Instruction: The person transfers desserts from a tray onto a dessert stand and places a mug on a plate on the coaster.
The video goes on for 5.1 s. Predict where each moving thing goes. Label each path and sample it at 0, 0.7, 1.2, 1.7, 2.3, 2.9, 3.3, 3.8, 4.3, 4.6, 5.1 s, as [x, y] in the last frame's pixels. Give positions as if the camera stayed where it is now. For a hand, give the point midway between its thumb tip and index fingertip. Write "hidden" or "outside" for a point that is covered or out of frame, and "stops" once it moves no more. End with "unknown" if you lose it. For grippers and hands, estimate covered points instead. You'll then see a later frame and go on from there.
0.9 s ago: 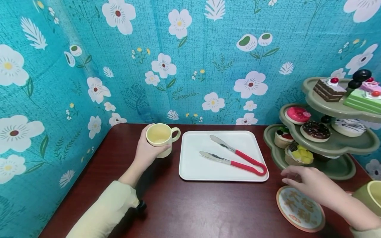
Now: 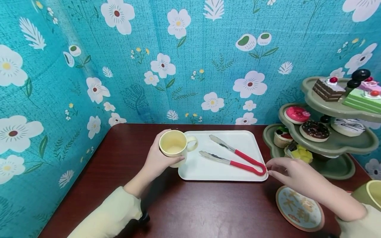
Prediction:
pale yellow mug: [174, 147] [181, 154] [188, 159] [195, 163] [204, 170] [217, 175] [222, 177] [230, 179] [244, 174] [264, 168] [295, 169]
left hand: [180, 143] [188, 150] [194, 155] [201, 160] [211, 167] [224, 172] [229, 174] [233, 175] [227, 171] [216, 168] [196, 162]
right hand: [270, 172] [252, 171] [245, 170] [238, 169] [231, 169] [235, 180] [243, 183] [254, 186] [273, 180] [293, 177] [325, 182]

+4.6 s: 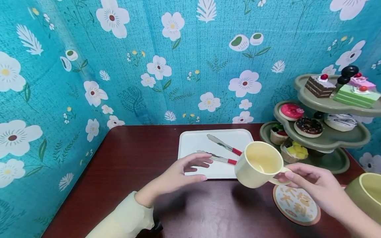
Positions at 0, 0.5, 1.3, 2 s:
pale yellow mug: [259, 165] [289, 165] [302, 185] hidden
left hand: [212, 166] [192, 161] [185, 163] unknown
right hand: [287, 173] [318, 176] [332, 198] unknown

